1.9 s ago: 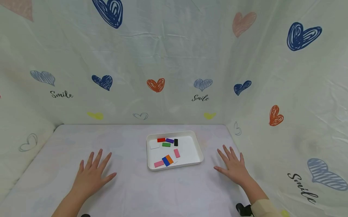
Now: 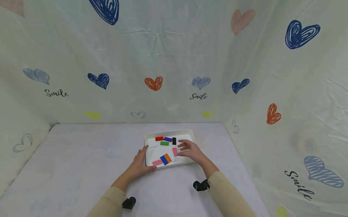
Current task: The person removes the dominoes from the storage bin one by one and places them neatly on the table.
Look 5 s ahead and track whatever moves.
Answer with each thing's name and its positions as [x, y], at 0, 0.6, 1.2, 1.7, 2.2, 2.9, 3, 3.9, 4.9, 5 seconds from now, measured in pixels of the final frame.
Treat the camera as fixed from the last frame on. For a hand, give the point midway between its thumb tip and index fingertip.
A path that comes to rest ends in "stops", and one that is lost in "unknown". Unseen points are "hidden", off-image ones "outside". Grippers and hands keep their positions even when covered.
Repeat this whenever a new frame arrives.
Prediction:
pink domino: [175, 152] [175, 152] [175, 152] [175, 151] [175, 152] [178, 148] [180, 146] [200, 143] [208, 151] [208, 151]
right hand: [176, 148] [174, 152] [173, 153] [172, 153] [173, 154] [175, 150] [177, 148] [198, 144] [207, 152] [207, 152]

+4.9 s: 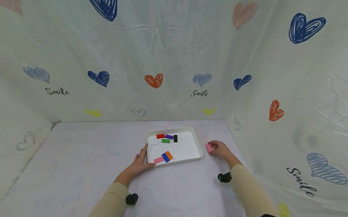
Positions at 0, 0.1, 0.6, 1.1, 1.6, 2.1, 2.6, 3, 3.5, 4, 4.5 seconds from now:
right hand: [208, 150] [208, 150] [208, 151] [209, 150] [206, 143] [192, 145] [179, 152] [174, 154] [171, 156] stops

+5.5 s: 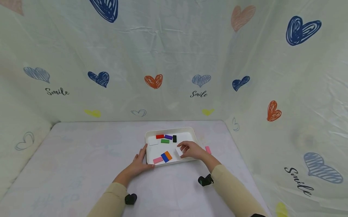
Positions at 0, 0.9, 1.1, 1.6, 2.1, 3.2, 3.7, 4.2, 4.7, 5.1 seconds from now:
white domino: [179, 151] [200, 145] [203, 145] [209, 147] [213, 149] stops
right hand: [177, 154] [198, 147] [202, 146] [208, 148] [213, 151] [213, 151] [213, 151] [213, 151] [212, 147] [204, 145]

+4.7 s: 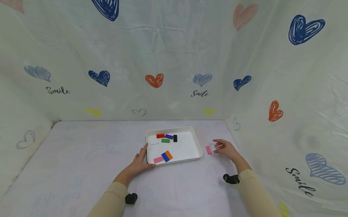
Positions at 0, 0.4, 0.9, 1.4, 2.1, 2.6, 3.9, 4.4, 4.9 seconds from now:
orange domino: [169, 155] [169, 155] [169, 155] [169, 155] [169, 155] [169, 155] [169, 155] [169, 155] [176, 151]
right hand: [213, 147] [205, 145] [188, 148] [175, 155] [168, 156] [166, 157] [165, 157] [166, 158] [174, 153]

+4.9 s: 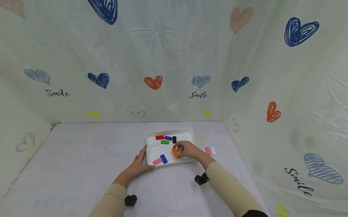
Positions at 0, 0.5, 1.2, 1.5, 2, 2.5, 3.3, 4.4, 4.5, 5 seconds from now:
orange domino: [175, 153] [186, 148] [203, 145] [209, 146] [216, 148] [218, 149] stops
right hand: [173, 155] [184, 151] [202, 147] [208, 147] [215, 149] [217, 152] [217, 152] [215, 149] [213, 148] [202, 145]

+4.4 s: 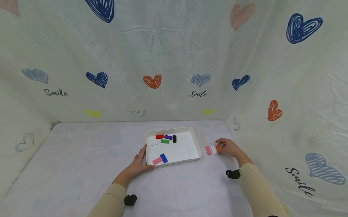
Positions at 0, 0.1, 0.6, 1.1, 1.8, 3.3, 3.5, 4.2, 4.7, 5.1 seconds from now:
right hand: [215, 148] [213, 147] [202, 144] [186, 151] [168, 158] [162, 161] [162, 160] [161, 157] [162, 157] [165, 156]

